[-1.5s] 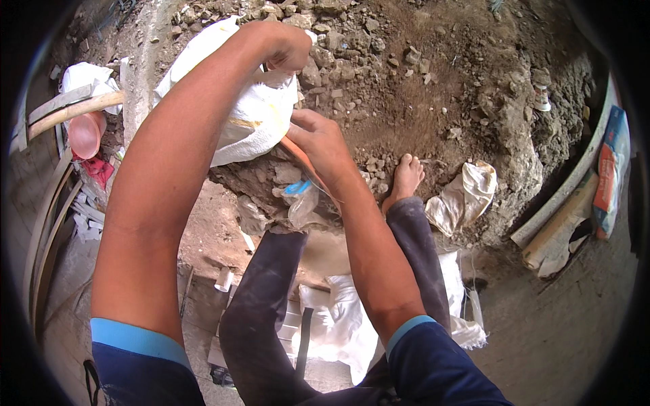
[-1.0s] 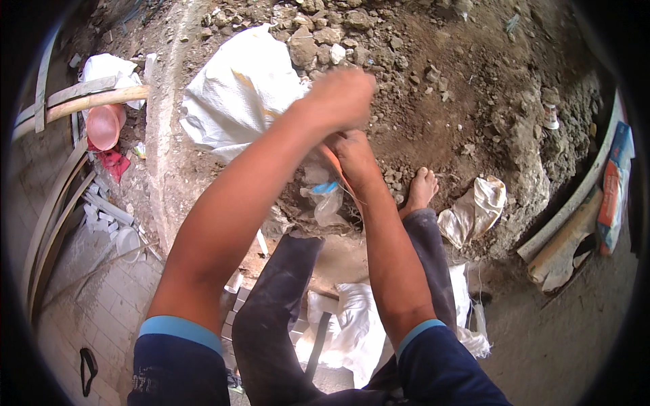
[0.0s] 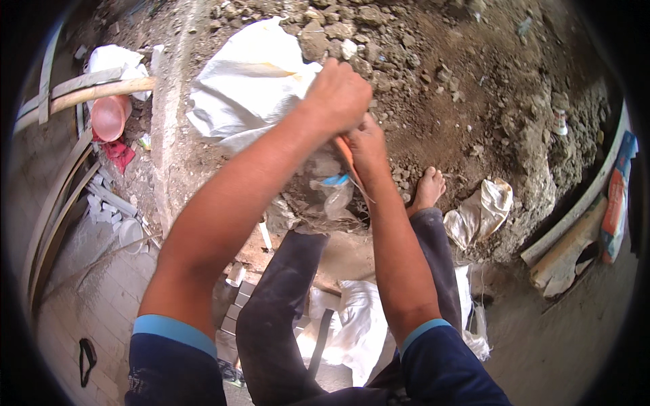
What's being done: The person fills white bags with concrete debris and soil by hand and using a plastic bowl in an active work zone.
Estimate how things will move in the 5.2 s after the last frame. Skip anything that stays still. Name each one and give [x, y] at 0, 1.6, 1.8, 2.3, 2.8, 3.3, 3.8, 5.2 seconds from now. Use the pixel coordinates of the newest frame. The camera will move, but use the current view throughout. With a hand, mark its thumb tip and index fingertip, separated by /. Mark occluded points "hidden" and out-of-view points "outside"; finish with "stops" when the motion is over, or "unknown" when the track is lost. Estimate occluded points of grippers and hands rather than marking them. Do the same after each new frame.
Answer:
white woven sack: [252, 83] [274, 94] [275, 94] [278, 95] [277, 93] [275, 91] [271, 91] [213, 113]
orange plastic scoop bowl: [327, 173] [323, 171] [323, 169] [327, 168] [326, 165] [324, 167] [322, 172] [318, 277]
left hand: [349, 105]/[347, 101] [227, 162]/[247, 154] [230, 161]/[249, 157] [232, 160]/[242, 153] [235, 161]/[250, 157] [238, 161]/[254, 158] [234, 163]/[248, 162] [196, 211]/[225, 219]
right hand: [340, 122]/[339, 110] [356, 76]/[374, 78] [355, 82]/[374, 78] [365, 70]/[381, 83] [349, 71]/[375, 71] [359, 81]/[372, 83] [366, 86]/[384, 96] [340, 129]/[368, 128]

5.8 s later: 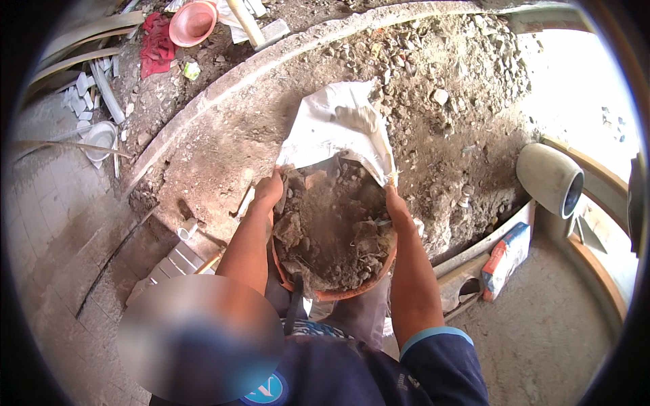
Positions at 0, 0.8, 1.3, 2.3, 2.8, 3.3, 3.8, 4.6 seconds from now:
white woven sack: [337, 124] [347, 109] [358, 111] [350, 106] [350, 99] [355, 101] [351, 101] [356, 110]
orange plastic scoop bowl: [333, 225] [360, 210] [385, 213] [374, 213] [376, 213] [372, 218] [361, 206] [449, 227]
left hand: [279, 165]/[277, 192] [299, 138]/[291, 153] [317, 155]/[309, 174] [303, 155]/[303, 178] [306, 153]/[308, 163] [305, 142]/[303, 152] [308, 129]/[296, 132] [324, 124]/[319, 124]
right hand: [387, 187]/[390, 192] [412, 152]/[409, 160] [418, 151]/[413, 159] [407, 148]/[406, 165] [411, 147]/[413, 158] [414, 176]/[418, 186] [411, 176]/[414, 180] [503, 196]/[506, 207]

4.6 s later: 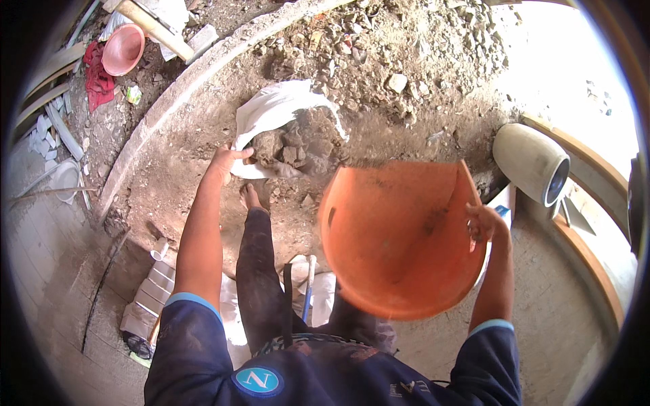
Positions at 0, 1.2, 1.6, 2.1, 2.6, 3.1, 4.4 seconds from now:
white woven sack: [284, 120] [287, 122] [289, 124] [286, 125] [290, 131] [290, 141] [297, 173]
orange plastic scoop bowl: [401, 239] [418, 159] stops
left hand: [248, 144]/[246, 143] [223, 140]/[224, 146] [233, 149]/[235, 149] [238, 151]/[239, 151] [239, 153]/[241, 154] [252, 173]/[251, 171] [252, 203]/[247, 207]
right hand: [466, 201]/[469, 213] [426, 186]/[427, 186] [348, 145]/[343, 148] [342, 150]/[341, 152] [350, 138]/[343, 143] [336, 157]/[338, 154] [334, 206]/[340, 207]

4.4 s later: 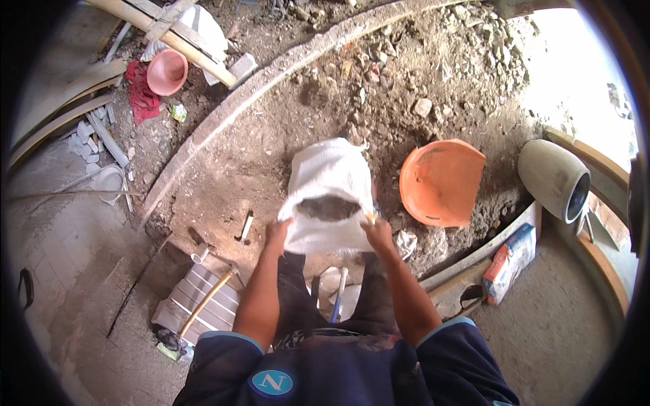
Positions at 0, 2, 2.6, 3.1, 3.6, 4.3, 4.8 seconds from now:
white woven sack: [328, 193] [331, 185] [328, 184] [330, 183] [336, 186] [353, 179] [323, 209]
left hand: [287, 218]/[282, 221] [282, 192]/[276, 188] [250, 177]/[247, 185] [288, 190]/[282, 187] [314, 198]/[303, 201] [325, 197]/[323, 201] [304, 227]/[304, 229]
right hand: [359, 223]/[365, 223] [377, 182]/[387, 165] [411, 157]/[406, 165] [366, 188]/[366, 191] [379, 194]/[383, 198] [386, 191]/[393, 196] [378, 205]/[390, 207]

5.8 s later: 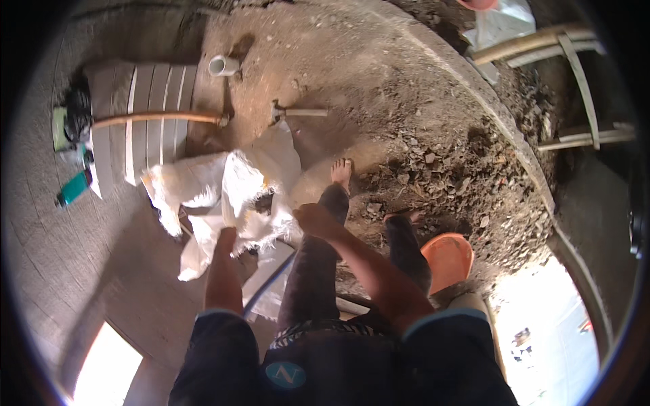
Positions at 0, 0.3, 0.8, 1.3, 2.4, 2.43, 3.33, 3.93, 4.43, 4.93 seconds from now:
white woven sack: [260, 185] [269, 184] [299, 207] [299, 207] [298, 178] [298, 176] [248, 182] [268, 184] [280, 218] [280, 218]
left hand: [234, 224]/[234, 230] [228, 228]/[225, 233] [219, 222]/[210, 223] [239, 196]/[233, 197] [294, 218]/[293, 220] [291, 216]/[291, 216] [217, 225]/[214, 222] [223, 214]/[214, 210] [241, 262]/[229, 247] [279, 192]/[271, 166]
right hand: [309, 217]/[308, 217] [424, 266]/[426, 263] [393, 330]/[391, 333] [352, 330]/[350, 334] [343, 200]/[357, 202] [336, 193]/[350, 195] [245, 210]/[250, 208] [362, 292]/[385, 285] [360, 306]/[361, 301] [322, 363]/[321, 354]

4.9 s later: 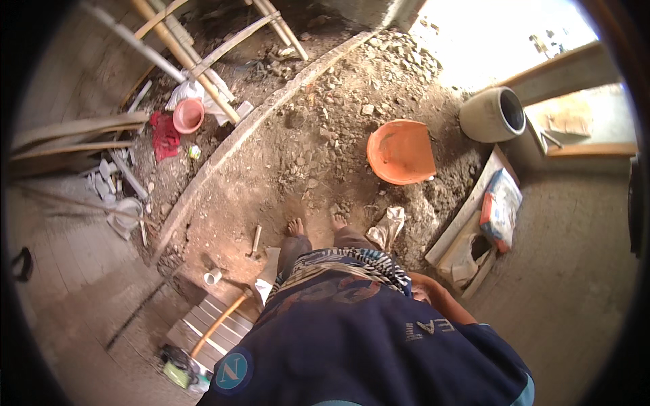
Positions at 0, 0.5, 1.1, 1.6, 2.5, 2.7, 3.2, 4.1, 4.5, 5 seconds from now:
left hand: [258, 270]/[250, 269] [265, 239]/[257, 235] [272, 222]/[266, 218] [271, 231]/[264, 226] [256, 285]/[252, 282] [264, 285]/[262, 281] [276, 272]/[275, 271] [248, 257]/[247, 259] [241, 222]/[238, 222] [228, 221]/[225, 221]
right hand: [392, 290]/[386, 288] [361, 317]/[356, 312] [345, 326]/[341, 321] [367, 317]/[365, 314] [378, 304]/[378, 303] [389, 291]/[389, 291] [386, 295]/[387, 291] [357, 316]/[356, 316] [339, 323]/[338, 322] [332, 330]/[331, 329]

